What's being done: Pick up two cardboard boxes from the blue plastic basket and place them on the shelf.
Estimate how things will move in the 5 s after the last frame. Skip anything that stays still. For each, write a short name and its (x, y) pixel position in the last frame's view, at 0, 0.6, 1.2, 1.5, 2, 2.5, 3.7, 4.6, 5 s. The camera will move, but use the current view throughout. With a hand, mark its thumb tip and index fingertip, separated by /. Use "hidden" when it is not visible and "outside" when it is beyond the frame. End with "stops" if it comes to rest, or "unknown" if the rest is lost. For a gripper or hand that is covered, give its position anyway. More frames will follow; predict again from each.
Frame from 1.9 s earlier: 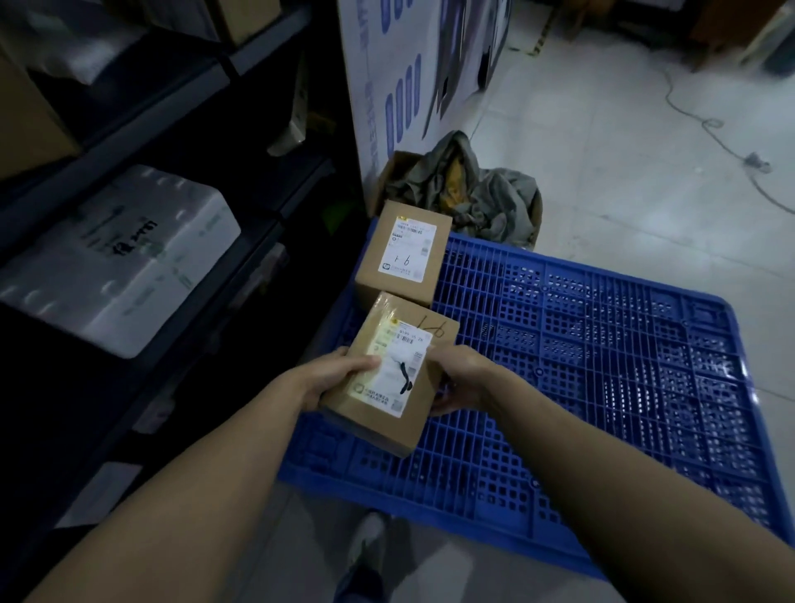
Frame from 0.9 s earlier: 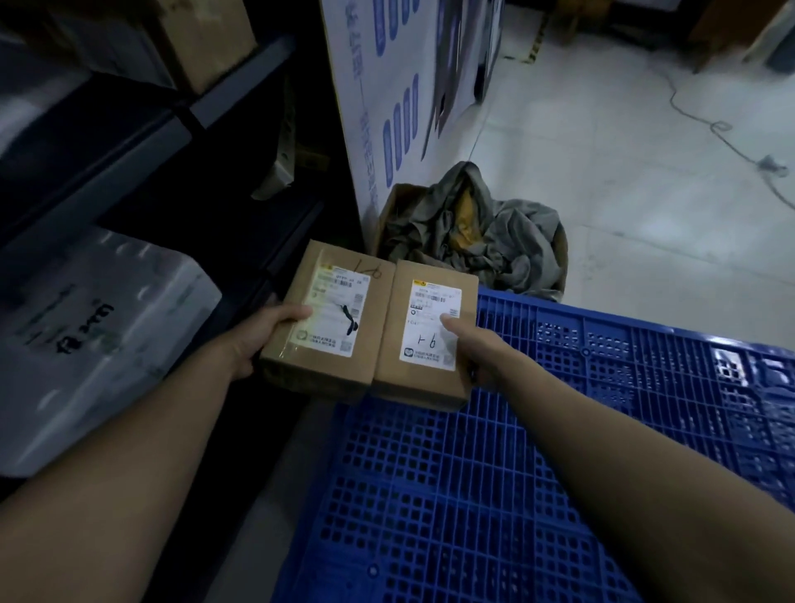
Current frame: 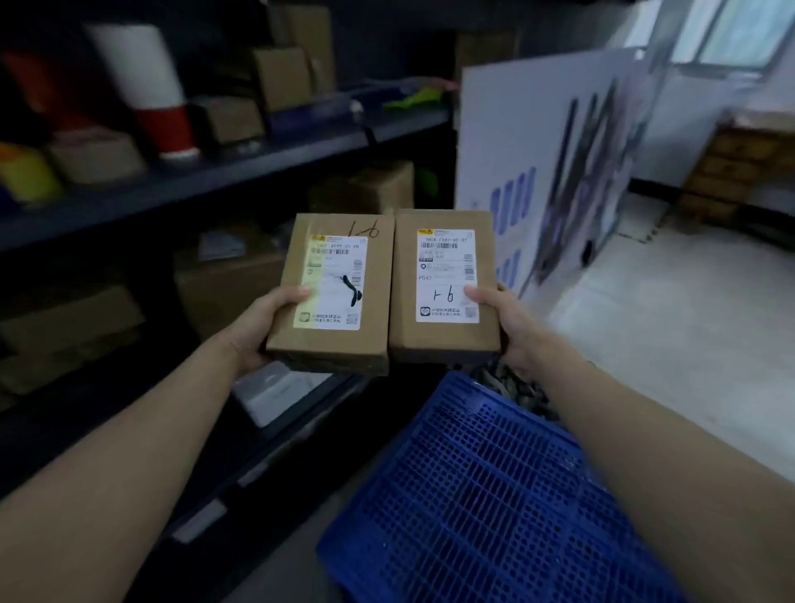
cardboard box with 1-6 written on label: (445, 285) outside hidden hidden hidden hidden hidden hidden hidden

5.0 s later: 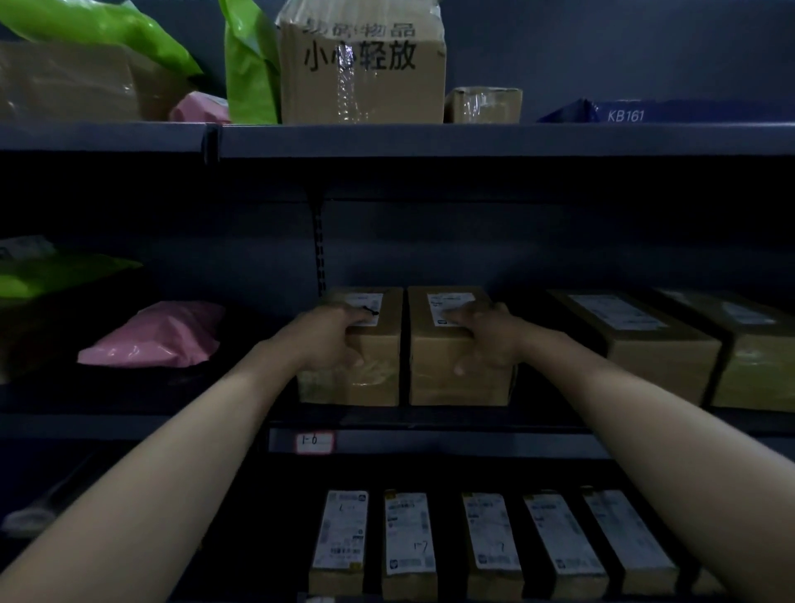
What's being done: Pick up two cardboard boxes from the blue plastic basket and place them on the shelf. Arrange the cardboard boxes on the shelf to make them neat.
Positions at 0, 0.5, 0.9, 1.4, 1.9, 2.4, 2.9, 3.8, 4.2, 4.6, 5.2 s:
cardboard box with black scribble on label: (353, 346) (356, 323) (358, 323) (348, 324) stops
cardboard box with 1-6 written on label: (457, 346) (449, 323) stops
plain cardboard box with white label: (640, 342) (640, 342) (640, 342) (634, 356) (596, 339) (565, 327) (577, 326) (566, 327) stops
cardboard box wrapped in shiny tape: (743, 348) (743, 348) (743, 348) (781, 353) (714, 344) (690, 329) (696, 328) (710, 328) stops
left hand: (362, 359)/(374, 313) (365, 334)/(373, 294) (365, 324)/(378, 283) (624, 349)/(619, 302) (634, 363)/(644, 311) (606, 345)/(613, 297) (654, 337)/(653, 279) outside outside outside (762, 365)/(753, 320)
right hand: (452, 370)/(441, 308) (443, 343)/(438, 292) (446, 333)/(446, 284) (668, 330)/(679, 288) (727, 369)/(706, 306) (693, 346)/(676, 293) (719, 339)/(707, 290) outside outside outside outside

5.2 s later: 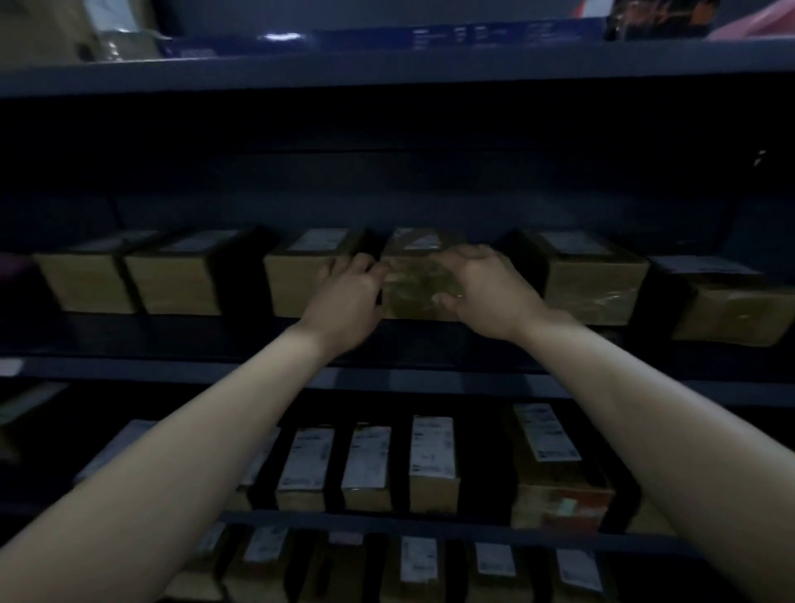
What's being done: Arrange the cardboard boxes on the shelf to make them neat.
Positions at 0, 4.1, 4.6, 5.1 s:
small narrow cardboard box: (255, 466) (261, 426) (269, 414) (277, 402)
small narrow cardboard box: (306, 468) (310, 441) (321, 421) (331, 403)
left hand: (379, 301)/(389, 259) (259, 440)/(279, 430) unknown
right hand: (435, 295)/(428, 250) (297, 461)/(308, 428) unknown

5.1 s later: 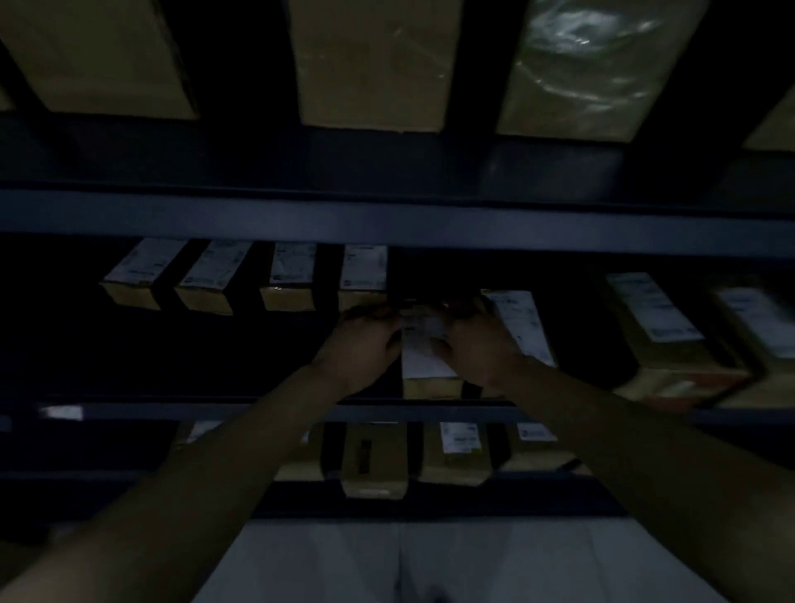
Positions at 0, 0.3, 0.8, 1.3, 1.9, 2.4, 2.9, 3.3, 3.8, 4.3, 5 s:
small narrow cardboard box: (429, 354) (431, 348) (437, 324) (442, 304) stops
taller narrow cardboard box: (522, 333) (514, 340) (513, 308) (512, 281) stops
cardboard box with orange end: (665, 338) (665, 338) (665, 338) (665, 338) (656, 337) (652, 314) (649, 292) (641, 312) stops
medium cardboard box with white label: (758, 338) (758, 338) (758, 338) (758, 338) (741, 339) (740, 316) (738, 294) stops
brown labelled cardboard box: (537, 445) (537, 445) (537, 445) (537, 445) (537, 445) (537, 445) (537, 445) (537, 445) (534, 430) (550, 404) (550, 387)
brown labelled cardboard box: hidden hidden (624, 450) (624, 450) (624, 450) (624, 450) (624, 450) (624, 450) (616, 441) (622, 403) (630, 395)
left hand: (405, 337)/(414, 314) (433, 382)/(444, 348) unknown
right hand: (427, 335)/(426, 297) (501, 382)/(490, 326) unknown

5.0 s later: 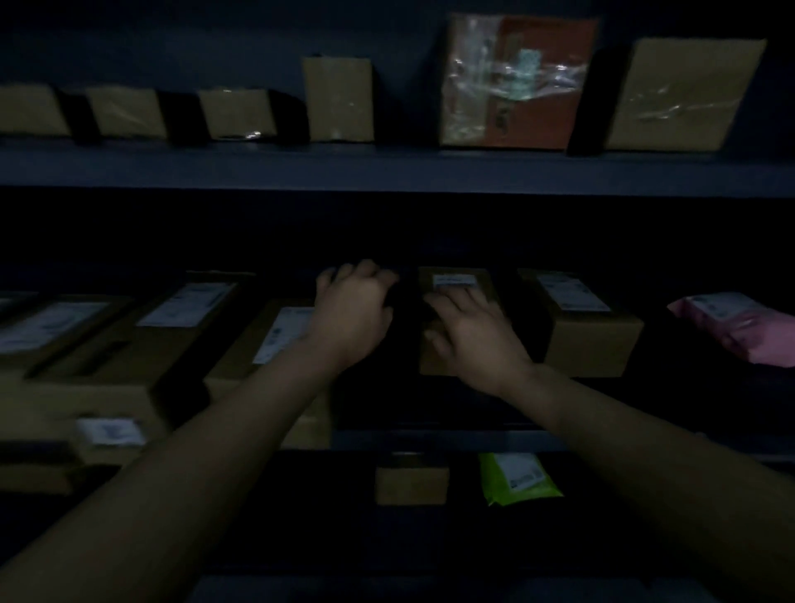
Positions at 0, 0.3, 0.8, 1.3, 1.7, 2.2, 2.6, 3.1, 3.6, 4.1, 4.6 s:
brown labelled cardboard box with taped end: (276, 367) (271, 371) (306, 344) (329, 312) (322, 309) (333, 309) stops
long cardboard box with sticker on end: (143, 361) (143, 361) (175, 350) (208, 334) (200, 333) (195, 322) (195, 322) (195, 322) (195, 322) (195, 322) (186, 334)
cardboard box with 8 written on label: (43, 354) (43, 354) (43, 354) (43, 354) (43, 354) (43, 354) (49, 363) (101, 323) (113, 312) (81, 312) (82, 308)
left hand: (387, 303)/(396, 269) (223, 318)/(217, 269) (173, 391)/(200, 318) (198, 368)/(222, 300) (192, 362)/(202, 312) (131, 338)/(142, 280) outside outside outside/(0, 281) outside (48, 340)/(74, 293)
right hand: (426, 329)/(423, 289) (267, 380)/(279, 322) (275, 369)/(285, 317) (309, 332)/(308, 290) (280, 333)/(275, 287) (165, 292)/(173, 271) outside (45, 342)/(53, 299) (70, 327)/(73, 289) (35, 315)/(53, 267) (92, 325)/(185, 306)

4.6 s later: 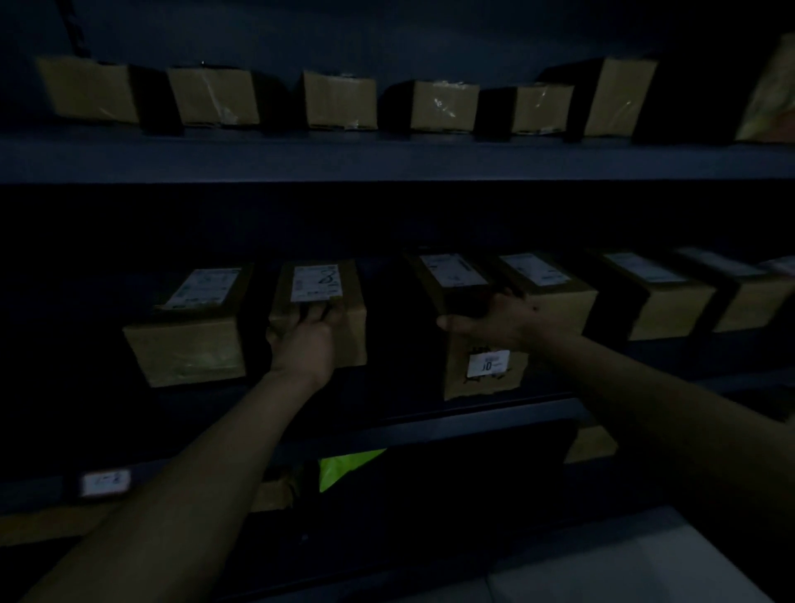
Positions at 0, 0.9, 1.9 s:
long cardboard box with sticker on end: (472, 323) (465, 326) (508, 314)
left hand: (326, 344)/(338, 294) (472, 343)/(470, 299) (593, 318)/(597, 292)
right hand: (435, 320)/(452, 298) (527, 310)/(542, 279) (612, 323)/(599, 303)

